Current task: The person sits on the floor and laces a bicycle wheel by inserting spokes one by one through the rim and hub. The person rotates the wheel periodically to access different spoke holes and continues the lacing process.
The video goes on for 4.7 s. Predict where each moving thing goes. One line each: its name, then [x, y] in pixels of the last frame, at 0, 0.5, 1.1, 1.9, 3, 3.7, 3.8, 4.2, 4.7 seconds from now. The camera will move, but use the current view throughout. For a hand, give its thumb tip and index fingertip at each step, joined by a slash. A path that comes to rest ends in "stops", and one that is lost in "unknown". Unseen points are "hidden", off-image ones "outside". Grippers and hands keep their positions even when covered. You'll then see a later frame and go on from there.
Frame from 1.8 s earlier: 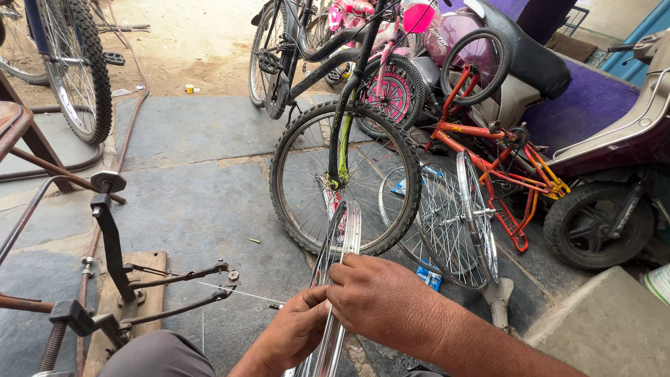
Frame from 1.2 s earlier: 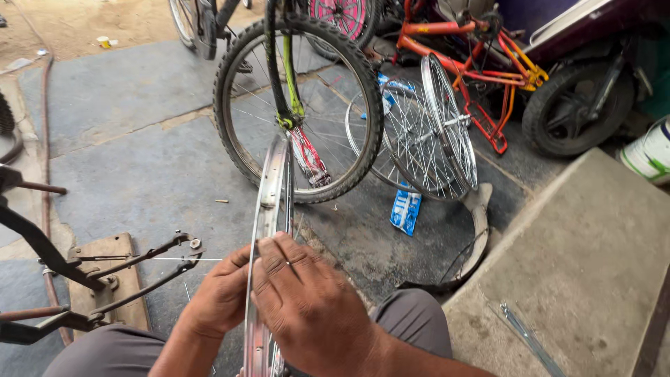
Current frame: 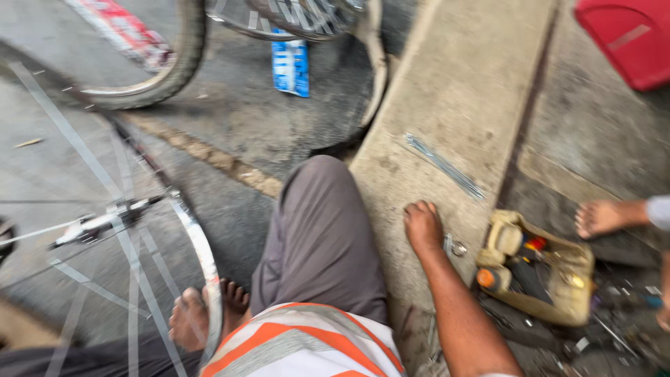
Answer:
partly laced chrome bicycle wheel: [94, 225] outside [37, 263] outside [17, 248] [25, 230] [23, 225] [76, 219] [91, 191]
left hand: [21, 244]/[35, 221] outside/[3, 225] [62, 272]/[63, 226] [72, 263]/[67, 208] [42, 210]/[66, 176] [43, 198]/[75, 164] [47, 202]/[73, 166] [48, 202]/[66, 174] outside
right hand: [406, 215]/[407, 211] [402, 175]/[402, 168] [66, 238]/[40, 220] outside outside outside [9, 238]/outside [52, 184]/[45, 161] [173, 209]/[186, 195]

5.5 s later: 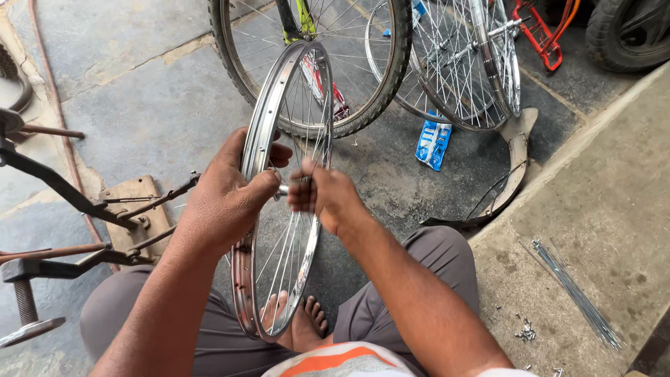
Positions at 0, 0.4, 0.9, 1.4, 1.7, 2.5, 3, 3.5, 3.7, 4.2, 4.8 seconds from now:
partly laced chrome bicycle wheel: [283, 191] [282, 198] [285, 201] [287, 213] [287, 212] [304, 213] [288, 204] [270, 178] [287, 193] [298, 232] [286, 229]
small metal spoke nipple: hidden hidden hidden hidden hidden hidden hidden hidden hidden [466, 222] [303, 199]
left hand: [268, 176]/[270, 140] [266, 208]/[274, 165] [275, 215]/[274, 174] [263, 251]/[264, 224] [263, 147]/[287, 143] [291, 152]/[309, 152] [271, 190]/[284, 185] [304, 287]/[315, 290] [272, 226]/[276, 218] [304, 246]/[308, 228] [316, 233]/[317, 201]
right hand: [313, 165]/[300, 179] [312, 161]/[332, 147] [290, 174]/[288, 158] [281, 197]/[286, 175] [306, 209]/[306, 182] [310, 167]/[306, 151] [311, 184]/[328, 146] [516, 320]/[518, 308] [520, 314]/[522, 311] [473, 235]/[476, 221] [310, 208]/[312, 197]

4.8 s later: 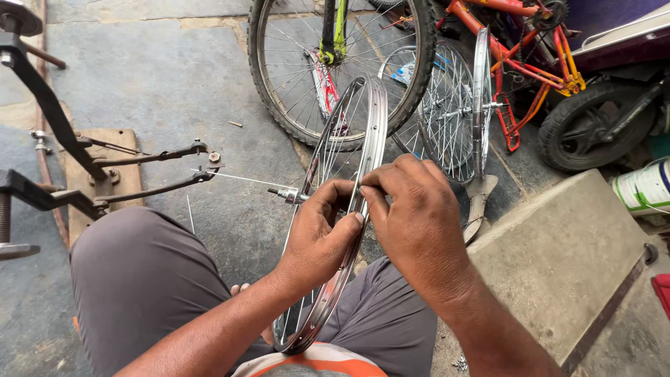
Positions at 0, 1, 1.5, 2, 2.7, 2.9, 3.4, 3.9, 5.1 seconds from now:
partly laced chrome bicycle wheel: [331, 209] hidden hidden [328, 153] [330, 205] [334, 197] [279, 190] [299, 197] [333, 215]

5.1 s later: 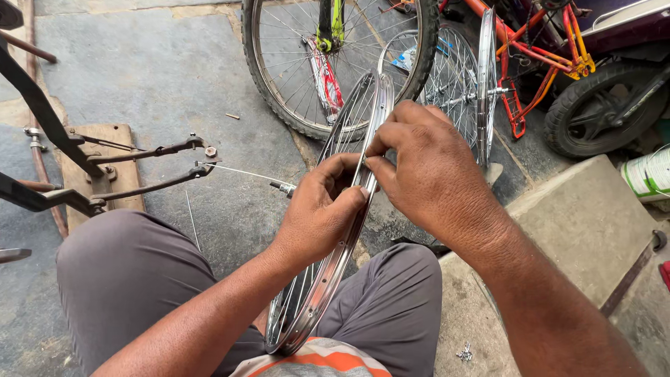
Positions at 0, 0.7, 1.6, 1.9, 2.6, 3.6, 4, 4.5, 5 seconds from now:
partly laced chrome bicycle wheel: [330, 209] [343, 206] [348, 201] [349, 198] [384, 190] [286, 181] [276, 171] [296, 182] [287, 196]
left hand: [362, 193]/[371, 171] [342, 163]/[348, 155] [348, 158]/[358, 148] [343, 155]/[354, 143] [428, 98]/[438, 84] [315, 139]/[300, 126] [309, 109]/[286, 100] [327, 130]/[307, 107] [307, 72]/[316, 103]
right hand: [368, 162]/[380, 153] [362, 156]/[364, 148] [375, 154]/[376, 145] [372, 147]/[375, 139] [454, 335]/[456, 327] [304, 213]/[310, 211] [310, 222]/[299, 221] [335, 188]/[320, 188] [338, 192]/[340, 177]

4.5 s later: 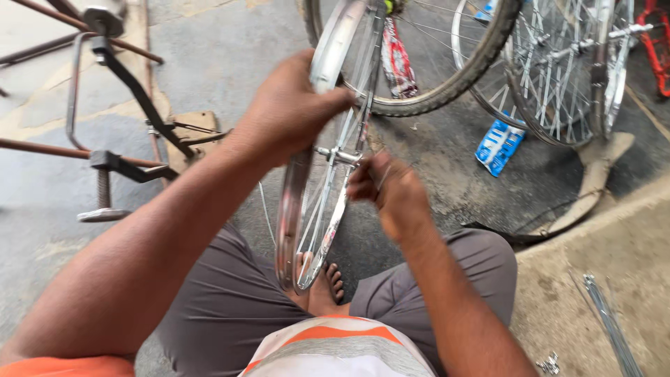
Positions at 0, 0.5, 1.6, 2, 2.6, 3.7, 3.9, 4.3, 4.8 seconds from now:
partly laced chrome bicycle wheel: [330, 155] [325, 170] [310, 170] [307, 168] [331, 155] [297, 167] [292, 165] [300, 168] [323, 172]
single steel spoke: [266, 213] [266, 213] [272, 236] [279, 201] hidden hidden [271, 187] [219, 108] [313, 58]
left hand: [351, 94]/[333, 71] [329, 30]/[349, 67] [288, 203]/[273, 204] [290, 203]/[279, 204] [290, 197]/[291, 195] [256, 168]/[261, 158] [242, 176]/[258, 155] [226, 178]/[222, 156] [273, 131]/[282, 148]
right hand: [375, 161]/[363, 162] [387, 167]/[389, 150] [366, 200]/[369, 186] [367, 199]/[370, 183] [374, 185]/[373, 164] [364, 196]/[355, 178] [364, 191]/[355, 177] [362, 187]/[358, 182] [366, 188]/[363, 183]

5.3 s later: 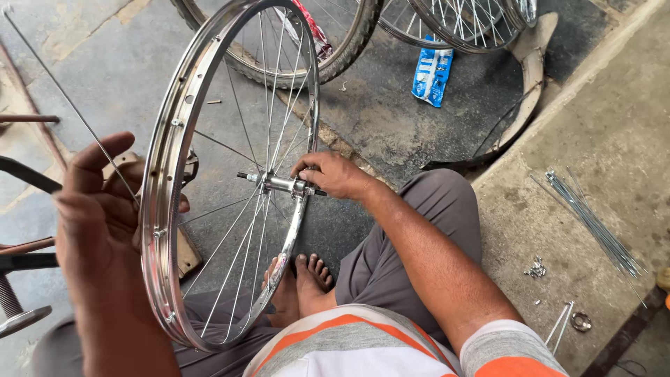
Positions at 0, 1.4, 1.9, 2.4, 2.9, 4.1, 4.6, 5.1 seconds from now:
partly laced chrome bicycle wheel: [232, 180] [243, 186] [221, 199] [220, 213] [202, 205] [184, 205] stops
single steel spoke: [71, 105] [125, 130] [143, 303] [142, 246] [142, 206] [176, 192] [186, 191] [222, 190]
left hand: [86, 208]/[129, 143] [224, 233]/[210, 203] [216, 309]/[198, 298] [117, 338]/[145, 312] [142, 190]/[155, 190] [191, 185]/[198, 187] [192, 185]/[198, 188] [226, 185]/[227, 191]
right hand: [301, 176]/[296, 175] [302, 191]/[303, 167] [290, 191]/[288, 168] [292, 205]/[291, 184] [288, 213]/[287, 191] [286, 216]/[286, 193] [285, 216]/[286, 194] [287, 208]/[285, 193]

